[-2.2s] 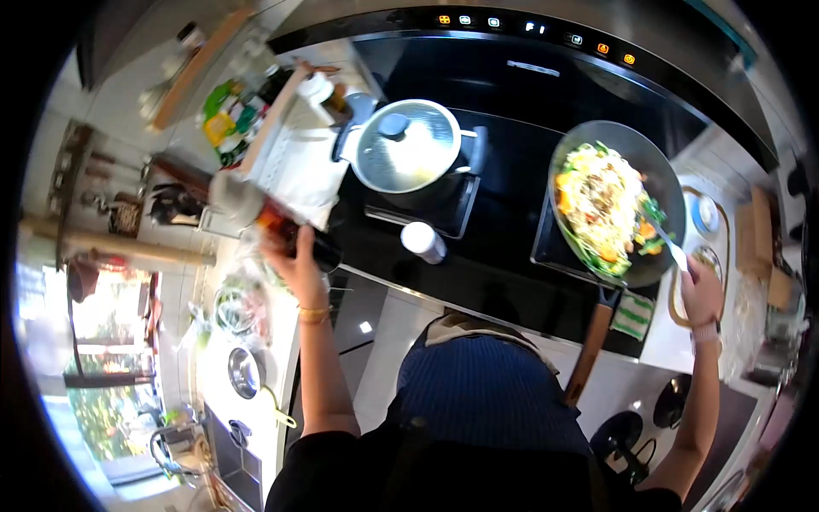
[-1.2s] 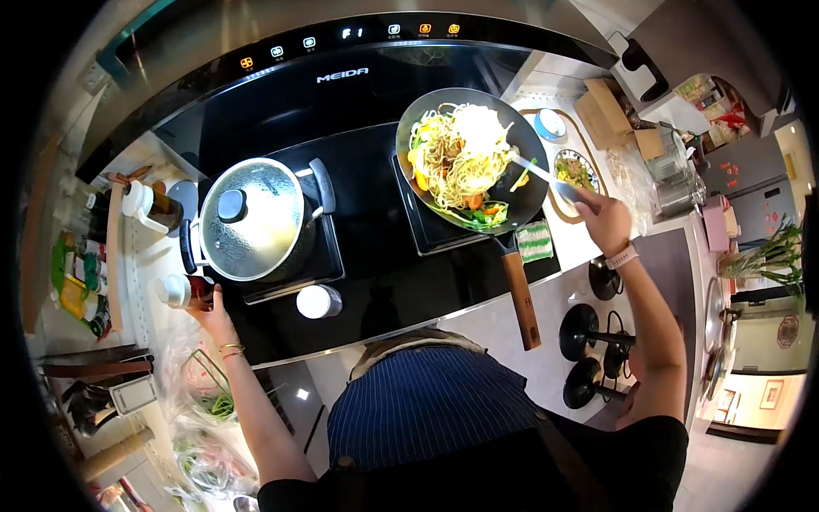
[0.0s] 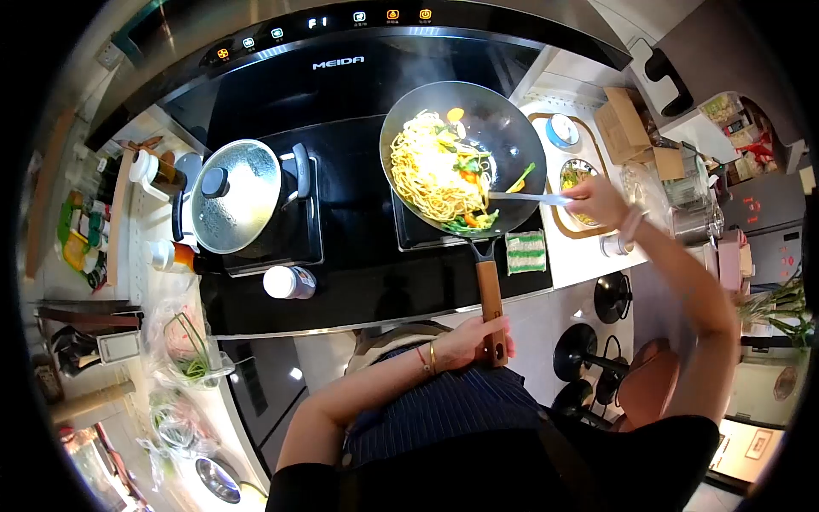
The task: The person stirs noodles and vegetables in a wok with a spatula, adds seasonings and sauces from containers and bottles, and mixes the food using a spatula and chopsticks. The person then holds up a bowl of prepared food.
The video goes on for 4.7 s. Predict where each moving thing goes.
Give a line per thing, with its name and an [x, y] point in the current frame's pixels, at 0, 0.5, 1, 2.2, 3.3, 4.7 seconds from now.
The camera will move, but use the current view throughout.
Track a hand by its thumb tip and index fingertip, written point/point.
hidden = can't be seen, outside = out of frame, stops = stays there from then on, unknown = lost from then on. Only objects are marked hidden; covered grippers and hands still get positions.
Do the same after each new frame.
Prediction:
metal spatula: [522, 197] [543, 176] [542, 177] [524, 201] hidden [574, 286]
noodles with vegetables: [442, 170] [457, 161] [452, 171] [444, 179] [451, 169] [451, 169]
left hand: [504, 321]/[506, 329] [507, 318]/[506, 329] [507, 320]/[506, 330] [474, 302]/[480, 334] [58, 365]/[54, 362] [447, 415]/[451, 406]
right hand: [566, 207]/[562, 196] [589, 204]/[585, 195] [609, 192]/[595, 178] [568, 214]/[561, 205] [171, 355]/[170, 334] [580, 410]/[552, 418]

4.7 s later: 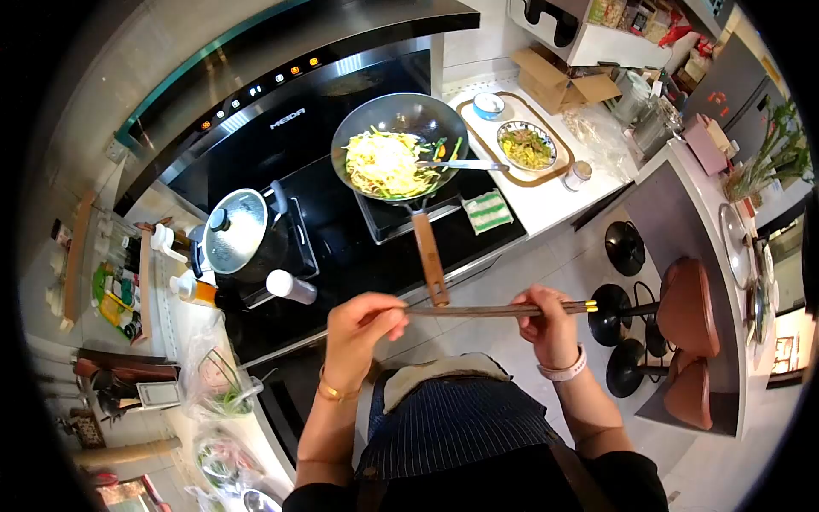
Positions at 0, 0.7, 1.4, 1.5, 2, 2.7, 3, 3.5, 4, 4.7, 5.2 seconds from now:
metal spatula: [450, 164] [428, 98] [347, 88] [349, 98] [345, 113] [341, 81] [351, 114] [343, 81] [334, 104] [342, 93] [335, 110]
noodles with vegetables: [388, 164] [388, 164] [406, 158] [406, 159] [405, 162] [383, 150] [401, 164] [385, 142] [400, 147] [386, 161] [401, 157]
pair of dark chopsticks with gold ends: [499, 310] [544, 168] [447, 101] [444, 101] [444, 104] [434, 95] [444, 116] [437, 87] [424, 157] [428, 106] [444, 168]
left hand: [397, 312]/[400, 304] [438, 86]/[431, 80] [318, 79]/[319, 85] [311, 96]/[315, 101] [315, 108]/[315, 120] [304, 88]/[319, 99] [330, 120]/[335, 131] [306, 83]/[319, 95] [296, 117]/[309, 125] [314, 104]/[327, 111] [298, 127]/[308, 138]
right hand: [540, 283]/[519, 305] [556, 160]/[547, 169] [444, 92]/[450, 103] [441, 90]/[445, 102] [434, 96]/[438, 105] [431, 82]/[429, 93] [435, 104]/[437, 115] [435, 76]/[430, 87] [425, 159]/[425, 158] [421, 97]/[417, 107] [444, 165]/[441, 165]

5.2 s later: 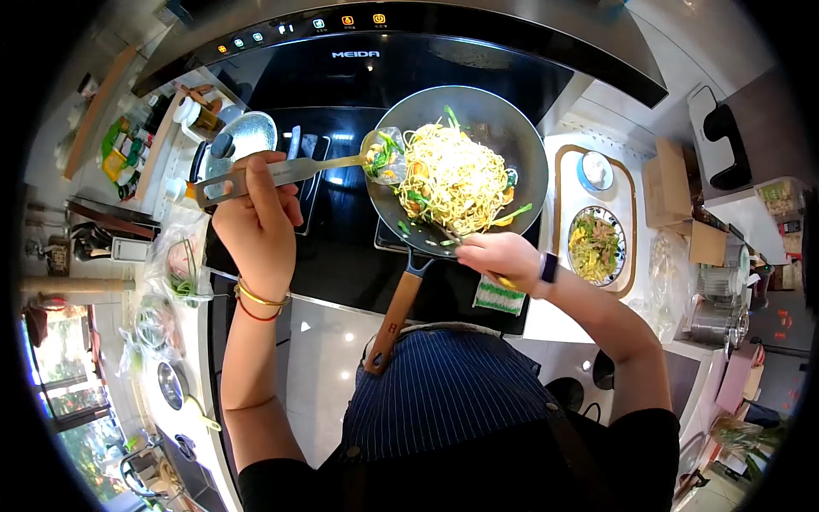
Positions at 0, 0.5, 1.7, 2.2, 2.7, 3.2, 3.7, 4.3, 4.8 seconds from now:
metal spatula: [307, 168] [363, 161] [357, 220] [328, 214] [345, 164] [309, 166] [344, 174] [353, 162] [366, 185]
noodles with vegetables: [453, 178] [455, 165] [421, 190] [400, 196] [447, 178] [438, 155] [471, 176] [455, 180] [469, 191]
pair of dark chopsticks with gold ends: [471, 253] [519, 157] [511, 189] [454, 249] [534, 171] [539, 165] [454, 217] [516, 171] [521, 233]
left hand: [257, 161]/[284, 164] [344, 153]/[353, 157] [341, 234]/[347, 222] [310, 222]/[326, 213] [325, 150]/[339, 158] [235, 161]/[272, 158] [314, 164]/[331, 168] [314, 149]/[339, 153] [330, 168]/[349, 178]
right hand: [474, 251]/[471, 248] [514, 146]/[508, 152] [500, 180]/[496, 184] [451, 241]/[447, 237] [527, 156]/[521, 163] [546, 150]/[534, 158] [457, 229]/[454, 225] [516, 152]/[503, 158] [498, 209]/[494, 201]

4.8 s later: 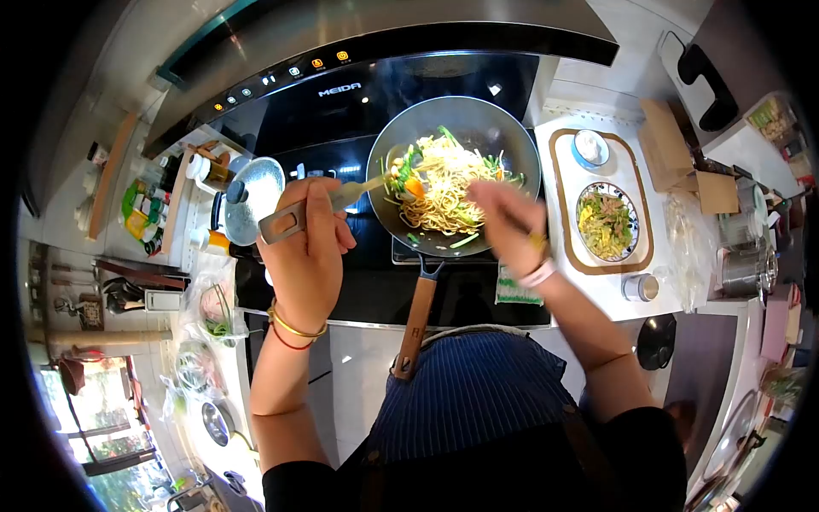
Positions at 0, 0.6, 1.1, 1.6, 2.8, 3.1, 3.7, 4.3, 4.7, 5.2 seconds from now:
metal spatula: [348, 193] [355, 187] [348, 187] [342, 182] [353, 181] [295, 167] [327, 186] [308, 167] [323, 182] [358, 176]
noodles with vegetables: [444, 184] [456, 184] [457, 185] [439, 181] [445, 186] [431, 169] [456, 170] [430, 166] [453, 183] [463, 173]
pair of dark chopsticks with gold ends: [509, 215] [480, 222] [523, 207] [508, 164] [503, 167] [524, 146] [513, 169] [519, 141] [465, 250] [504, 168]
left hand: [315, 185]/[335, 191] [318, 176]/[340, 182] [316, 180]/[334, 182] [304, 172]/[327, 177] [320, 166]/[339, 174] [233, 158]/[268, 165] [302, 176]/[320, 182] [247, 163]/[282, 164] [289, 174]/[308, 178] [341, 165]/[354, 171]
right hand: [484, 198]/[478, 191] [469, 218]/[467, 209] [501, 201]/[499, 205] [501, 146]/[489, 154] [496, 151]/[489, 160] [523, 132]/[514, 141] [500, 162]/[499, 162] [518, 126]/[504, 135] [461, 245]/[457, 243] [492, 154]/[487, 161]

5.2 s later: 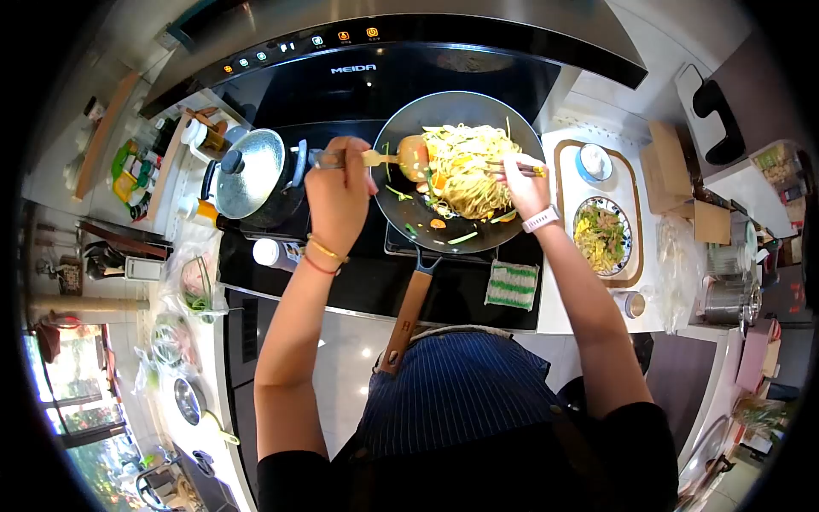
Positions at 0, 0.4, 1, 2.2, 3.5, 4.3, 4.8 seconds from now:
metal spatula: [371, 159] [337, 133] [382, 172] [409, 228] [413, 249] [374, 263] [365, 249]
noodles with vegetables: [471, 170] [444, 169] [449, 181] [459, 185] stops
pair of dark chopsticks with gold ends: [514, 170] [525, 145] [507, 185] [538, 289] [515, 287] stops
small clear seasoning shaker: [630, 305] [630, 305] [630, 305] [630, 305] [599, 256] [424, 138] [526, 171]
left hand: [356, 145]/[367, 153] [289, 127]/[319, 133] [364, 156]/[374, 167] [381, 276]/[380, 256] [407, 297]/[396, 273] [372, 295]/[377, 289] [354, 272]/[362, 267]
right hand: [503, 155]/[497, 161] [524, 131]/[510, 138] [504, 170]/[495, 175] [530, 292]/[535, 285] [582, 270]/[605, 241] [444, 154]/[460, 133] [549, 192]/[551, 168]

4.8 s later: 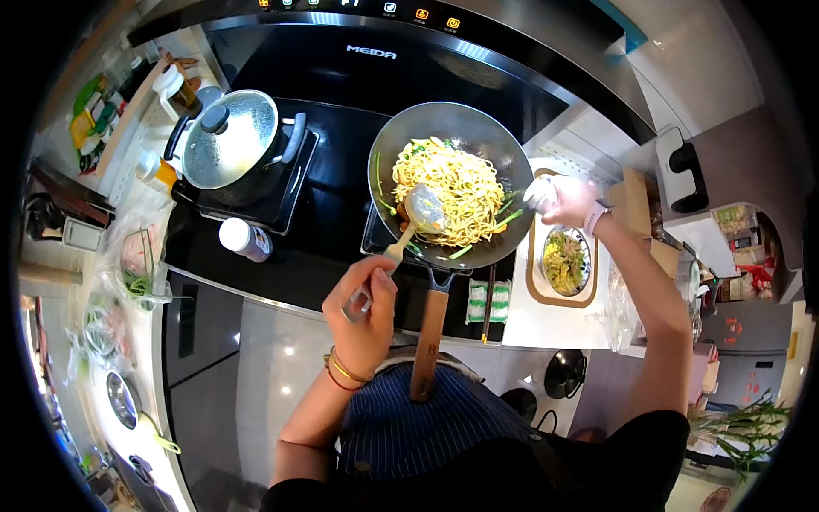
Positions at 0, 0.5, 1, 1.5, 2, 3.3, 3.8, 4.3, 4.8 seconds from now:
metal spatula: [398, 248] [412, 223] [450, 229] [437, 203] [403, 181] [407, 158] [446, 131] [407, 144] [421, 148]
pair of dark chopsticks with gold ends: [489, 302] [489, 302] [489, 302] [490, 299] [616, 250] [535, 206] [542, 175] [464, 229] [525, 179]
small clear seasoning shaker: [543, 196] [566, 247] [594, 330] [610, 333] [610, 333] [610, 333] [610, 333] [610, 333] hidden
green and white striped cloth: [488, 301] [488, 301] [488, 301] [495, 299] [508, 298] stops
left hand: [382, 274]/[392, 268] [388, 239]/[398, 235] [430, 260]/[425, 244] [411, 201]/[413, 197] [392, 176]/[390, 172] [399, 133]/[396, 143] [408, 93]/[419, 113] [384, 117]/[388, 127] [404, 122]/[410, 134]
right hand: [548, 217]/[550, 196] [542, 266]/[554, 233] [574, 327]/[587, 328] [492, 320]/[486, 314] [648, 260]/[619, 248] [556, 190]/[538, 199] [569, 173]/[546, 173] [474, 256]/[472, 245] [528, 169]/[518, 175]

